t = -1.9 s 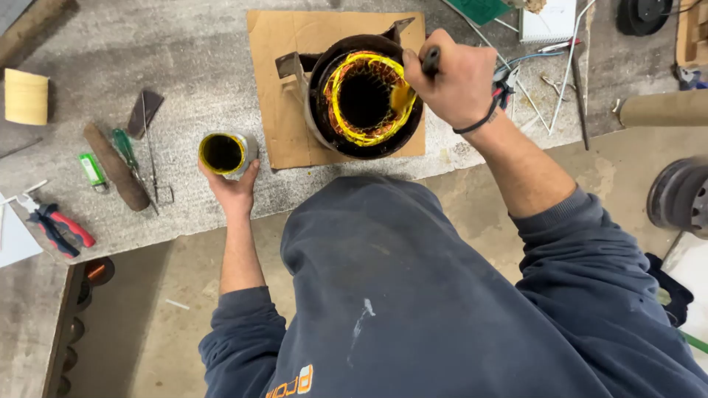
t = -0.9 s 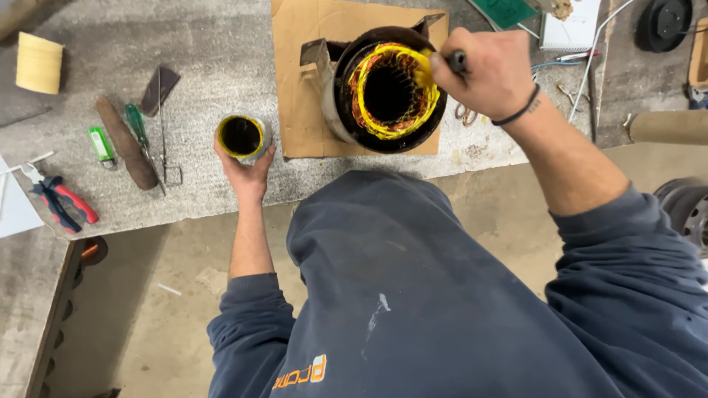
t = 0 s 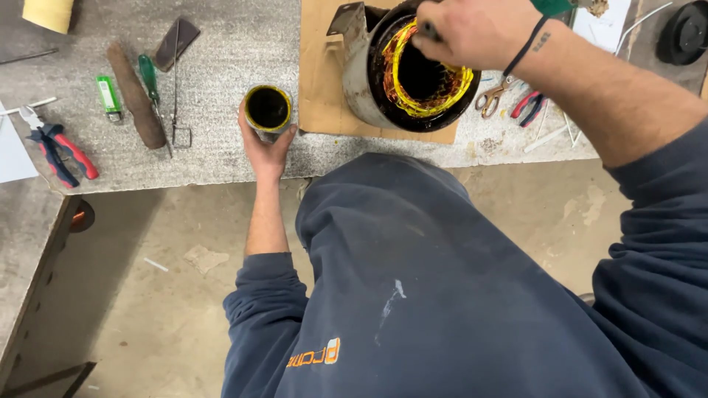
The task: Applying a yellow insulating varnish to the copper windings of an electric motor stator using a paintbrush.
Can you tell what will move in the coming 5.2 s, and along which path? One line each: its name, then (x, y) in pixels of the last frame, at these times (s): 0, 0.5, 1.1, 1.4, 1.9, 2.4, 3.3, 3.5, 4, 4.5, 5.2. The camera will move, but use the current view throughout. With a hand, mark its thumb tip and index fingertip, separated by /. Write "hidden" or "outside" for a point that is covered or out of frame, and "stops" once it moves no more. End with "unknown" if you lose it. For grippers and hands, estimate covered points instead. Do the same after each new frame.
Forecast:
black-handled paintbrush: (427, 31) (411, 48) (417, 67) (423, 75) (443, 60) (439, 89) (480, 74) (450, 73) (453, 69) (453, 67) (416, 68)
silver varnish can: (269, 112) (273, 114) (272, 115) (272, 114) (272, 114) (268, 116) (255, 116) (252, 117) (254, 121) (259, 113) (265, 114)
left hand: (295, 128)/(246, 99) (275, 136)/(250, 113) (273, 131)/(252, 113) (272, 131)/(252, 112) (272, 132)/(252, 112) (269, 133)/(250, 115) (277, 139)/(261, 123) (272, 136)/(257, 121) (274, 135)/(251, 115) (252, 116)/(245, 105) (250, 111)/(243, 105)
right hand: (416, 43)/(436, 29) (398, 52)/(431, 39) (405, 64)/(436, 55) (411, 72)/(440, 62) (433, 16)/(445, 30) (469, 98)/(445, 105) (475, 66)/(479, 69) (438, 72)/(442, 62) (443, 69)/(444, 69) (445, 65)/(453, 62) (428, 87)/(425, 77)

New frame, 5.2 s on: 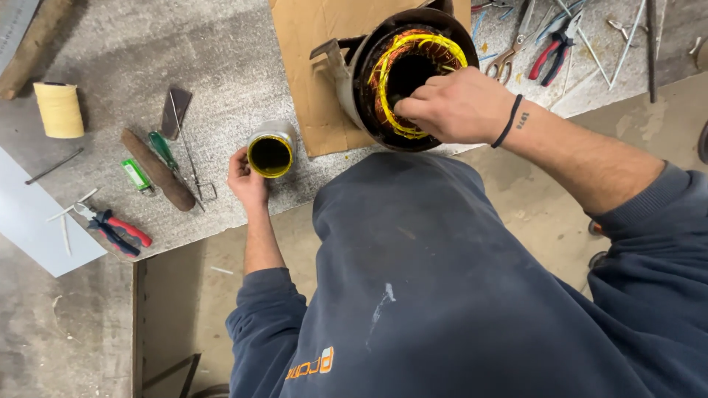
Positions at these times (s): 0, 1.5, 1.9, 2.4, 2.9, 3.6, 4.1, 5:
black-handled paintbrush: (400, 105) (413, 99) (407, 93) (418, 79) (418, 86) (523, 129) (389, 247) (390, 241)
silver varnish can: (272, 150) (273, 150) (273, 147) (275, 149) (275, 149) (263, 144) (306, 197) (301, 218)
left hand: (257, 153)/(250, 148) (259, 154)/(251, 148) (259, 152)/(252, 148) (260, 156)/(253, 149) (260, 154)/(253, 149) (296, 159)/(249, 137) (327, 222)/(289, 207) (326, 240)/(283, 239)
right hand: (417, 121)/(412, 112) (410, 107)/(411, 98) (402, 100)/(405, 92) (412, 84)/(430, 84) (404, 92)/(411, 85) (565, 150)/(558, 135) (418, 255)/(419, 247) (417, 253)/(434, 241)

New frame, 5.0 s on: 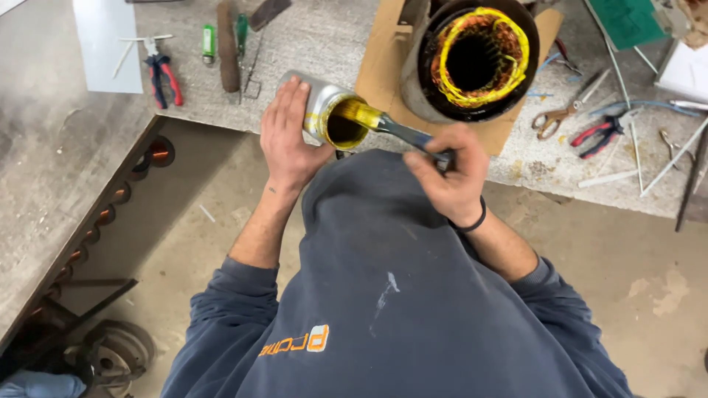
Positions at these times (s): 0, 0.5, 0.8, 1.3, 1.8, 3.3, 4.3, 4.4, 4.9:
black-handled paintbrush: (394, 128) (481, 123) (535, 85) (507, 48) (508, 62) (522, 31) (418, 6) (423, 0) outside
silver varnish can: (323, 111) (373, 73) (373, 49) (313, 63) (309, 58) (314, 54) stops
left hand: (334, 134)/(305, 86) (372, 105)/(360, 42) (382, 84)/(351, 19) (337, 82)/(294, 48) (334, 80)/(302, 49) (323, 161)/(307, 132) stops
right hand: (412, 156)/(433, 148) (514, 141)/(535, 143) (581, 102)/(594, 99) (528, 59)/(536, 59) (547, 61)/(548, 63) (541, 24)/(552, 31) outside outside outside

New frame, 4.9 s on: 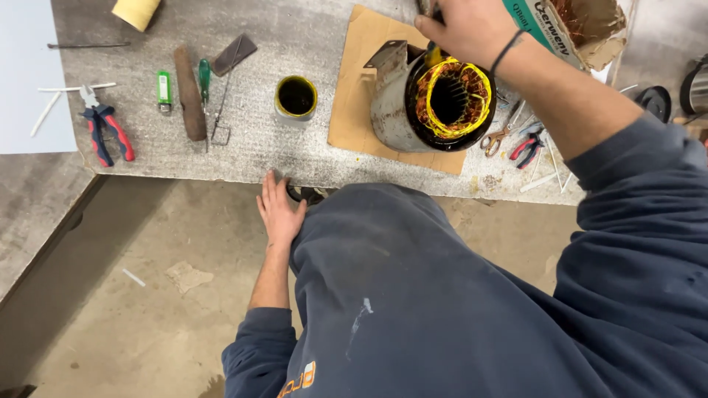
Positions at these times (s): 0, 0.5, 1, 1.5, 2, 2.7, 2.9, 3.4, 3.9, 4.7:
black-handled paintbrush: (431, 33) (476, 26) (450, 14) (498, 35) (523, 82) (515, 81) (523, 96) (535, 106) (543, 104) (517, 141)
left hand: (304, 203)/(287, 179) (303, 198)/(287, 176) (300, 197)/(288, 176) (302, 199)/(288, 176) (304, 199)/(287, 175) (305, 203)/(289, 175) (300, 196)/(288, 177) (321, 198)/(308, 187) (357, 198)/(346, 185) (369, 201)/(357, 189)
right hand: (419, 23)/(436, 13) outside/(500, 1) (445, 8)/(454, 10) (502, 15)/(508, 31) (528, 66)/(538, 78) (537, 65)/(533, 79) (533, 79)/(528, 96) (534, 95)/(543, 104) (543, 91)/(547, 102) (507, 136)/(514, 138)

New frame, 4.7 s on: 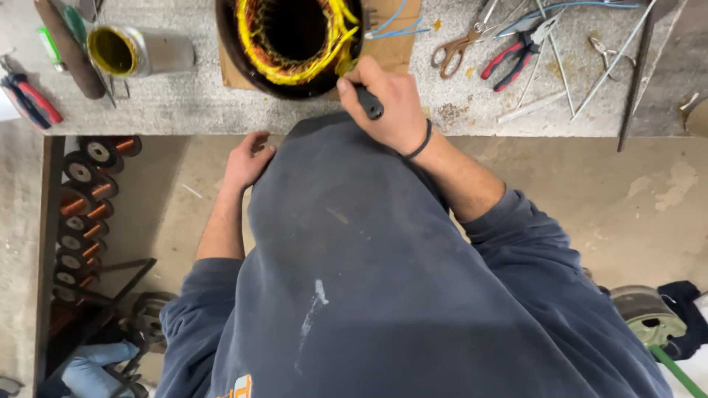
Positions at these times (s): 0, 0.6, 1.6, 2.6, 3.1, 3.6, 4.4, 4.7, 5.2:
black-handled paintbrush: (358, 86) (300, 123) (218, 103) hidden hidden hidden (186, 117) (122, 165) (126, 198)
silver varnish can: (138, 52) (138, 52) hidden hidden hidden hidden (154, 104) (140, 126) (120, 150)
left hand: (273, 149)/(265, 134) (265, 157)/(259, 147) (239, 162)/(236, 153) (247, 167)/(247, 163) (224, 166)/(223, 161) (175, 111)/(119, 85) (177, 126)/(109, 87) (171, 148)/(104, 117) (150, 171)/(79, 152)
right hand: (340, 82)/(353, 82) (296, 135)/(302, 131) (210, 105)/(214, 107) unknown

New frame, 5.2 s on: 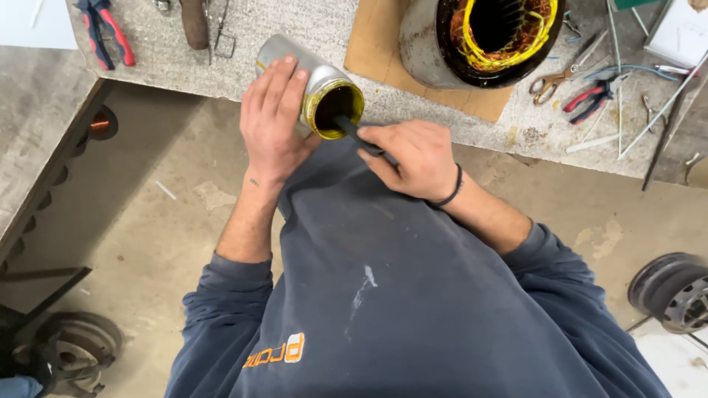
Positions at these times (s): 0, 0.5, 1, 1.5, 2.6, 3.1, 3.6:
black-handled paintbrush: (354, 132) (360, 128) (385, 146) (410, 128) (504, 81) (568, 41) outside
silver varnish can: (310, 86) (318, 85) (326, 87) (324, 72) (359, 60) (296, 45) (276, 44)
left hand: (323, 119)/(302, 72) (337, 114)/(318, 76) (345, 111)/(315, 73) (346, 99)/(315, 54) (369, 90)/(350, 34) (318, 71)/(272, 17) (301, 70)/(242, 21)
right hand: (362, 149)/(365, 133) (367, 145)/(358, 113) (394, 170)/(412, 158) (419, 147)/(421, 134) (549, 71)/(535, 79) (600, 22)/(601, 31) outside

